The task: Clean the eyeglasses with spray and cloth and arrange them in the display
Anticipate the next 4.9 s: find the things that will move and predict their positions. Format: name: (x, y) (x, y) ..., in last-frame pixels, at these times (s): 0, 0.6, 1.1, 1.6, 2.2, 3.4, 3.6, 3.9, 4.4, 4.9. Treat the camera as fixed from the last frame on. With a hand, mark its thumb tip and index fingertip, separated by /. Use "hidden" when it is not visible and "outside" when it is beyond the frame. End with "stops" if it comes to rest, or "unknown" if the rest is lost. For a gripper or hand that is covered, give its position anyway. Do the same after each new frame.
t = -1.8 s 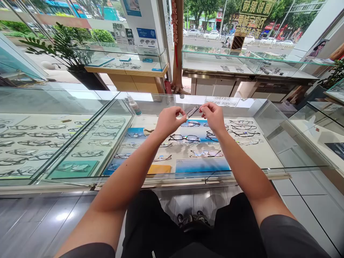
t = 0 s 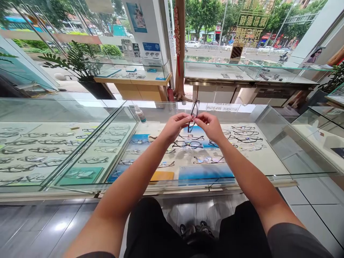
thin dark-framed eyeglasses: (193, 116) (189, 115) (193, 118) (185, 114) (188, 114) (204, 113) (205, 111) (205, 112) (199, 116) (194, 120)
small spray bottle: (140, 114) (140, 114) (140, 114) (140, 114) (140, 114) (140, 112) (142, 104) (166, 113) (170, 118) (180, 120)
left hand: (192, 118)/(191, 119) (191, 117)/(187, 119) (195, 120)/(191, 122) (188, 113)/(184, 115) (191, 116)/(187, 118) (149, 115)/(143, 112) (147, 100)/(151, 103) (150, 95)/(173, 116) (155, 98)/(171, 122) (182, 107)/(180, 127)
right hand: (193, 120)/(195, 123) (212, 109)/(210, 105) (197, 117)/(199, 119) (206, 115)/(205, 111) (194, 121)/(192, 116) (204, 115)/(200, 118) (205, 114)/(202, 118) (204, 114)/(200, 118) (198, 117)/(195, 124) (194, 122)/(193, 129)

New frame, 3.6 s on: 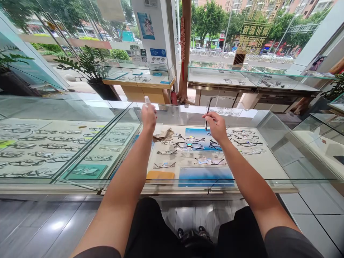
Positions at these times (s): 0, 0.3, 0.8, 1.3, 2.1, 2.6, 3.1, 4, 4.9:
thin dark-framed eyeglasses: (207, 115) (208, 115) (201, 119) (197, 122) (205, 116) stops
small spray bottle: (148, 106) (172, 115) (174, 119) (183, 121) (190, 124) (192, 126) (172, 121) (154, 116) (155, 113)
beige cleaning cloth: (164, 135) (164, 135) (164, 135) (164, 135) (164, 135) (164, 135) (164, 135) (164, 135) (169, 127)
left hand: (153, 102)/(157, 105) (157, 98)/(177, 118) (162, 101)/(175, 124) (186, 110)/(183, 128) (193, 116)/(186, 134) (194, 118)/(189, 134) unknown
right hand: (207, 117)/(204, 121) (206, 117)/(202, 121) (200, 120)/(197, 126) (196, 124)/(195, 131) (202, 116)/(199, 122) (202, 116)/(199, 122) (205, 115)/(201, 120) stops

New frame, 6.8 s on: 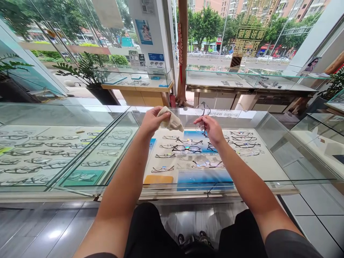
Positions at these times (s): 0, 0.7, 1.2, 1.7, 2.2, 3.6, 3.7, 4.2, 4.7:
thin dark-framed eyeglasses: (204, 118) (197, 122) (194, 124) (193, 125) (192, 124) stops
beige cleaning cloth: (171, 120) (176, 121) (184, 122) (187, 125) (187, 127) (187, 123) stops
left hand: (172, 115)/(168, 113) (176, 112)/(173, 113) (186, 117)/(179, 118) (187, 116)/(187, 118) (191, 120)/(189, 124) (187, 114)/(188, 124) (186, 115)/(188, 123) (193, 123)/(190, 120) (185, 114)/(187, 121)
right hand: (201, 117)/(198, 123) (196, 122)/(193, 128) (192, 124)/(190, 130) (189, 126)/(189, 133) (190, 127)/(189, 134) (188, 129)/(186, 136) (190, 128)/(188, 134) (190, 127)/(189, 133) (189, 128)/(186, 134)

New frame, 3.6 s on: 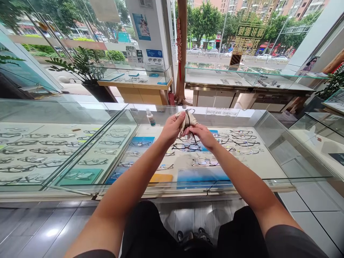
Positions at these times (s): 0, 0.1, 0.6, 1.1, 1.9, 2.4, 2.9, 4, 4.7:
thin dark-framed eyeglasses: (190, 125) (191, 124) (192, 123) (190, 124) (191, 125) (188, 126) (204, 114) (199, 117) (198, 117)
beige cleaning cloth: (187, 121) (187, 120) (187, 118) (187, 120) (187, 121) (187, 122) (195, 126) (195, 128) (194, 133)
left hand: (187, 112)/(188, 122) (186, 113)/(187, 122) (193, 121)/(190, 118) (186, 112)/(187, 119) (186, 112)/(187, 119) (186, 111)/(187, 119) (193, 118)/(198, 125) (202, 134)/(200, 124) (193, 118)/(197, 123)
right hand: (188, 128)/(186, 135) (190, 126)/(188, 133) (190, 125)/(189, 131) (189, 126)/(186, 133) (189, 126)/(186, 131) (186, 129)/(184, 133) (203, 114)/(199, 118) (198, 117)/(195, 120) (196, 118)/(191, 119)

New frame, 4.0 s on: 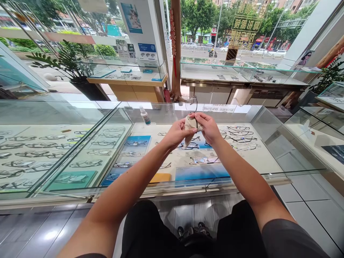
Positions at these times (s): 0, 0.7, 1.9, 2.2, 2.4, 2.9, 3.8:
thin dark-framed eyeglasses: (196, 114) (194, 114) (199, 113) (203, 109) (203, 107) (195, 108) (190, 117)
beige cleaning cloth: (191, 126) (191, 131) (189, 120) (171, 113) (163, 110) (166, 118) (171, 123)
left hand: (199, 132)/(197, 122) (190, 116)/(193, 121) (186, 114)/(191, 117) unknown
right hand: (194, 114)/(191, 117) (192, 115)/(187, 117) (197, 115)/(196, 121) (201, 110)/(198, 117) (202, 109)/(199, 115) (201, 112)/(199, 120) (199, 117)/(195, 124)

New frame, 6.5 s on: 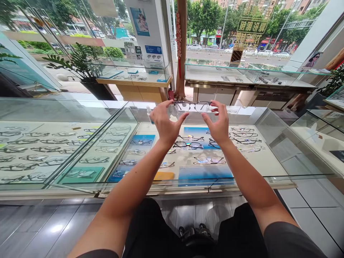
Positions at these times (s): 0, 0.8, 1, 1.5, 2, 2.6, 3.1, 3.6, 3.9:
right hand: (204, 114)/(209, 101) (202, 115)/(207, 103) (202, 114)/(207, 103) (202, 114)/(207, 104) (202, 113)/(207, 104) (201, 114)/(206, 104) (203, 114)/(204, 102) (209, 108)/(206, 106) (211, 107)/(207, 108)

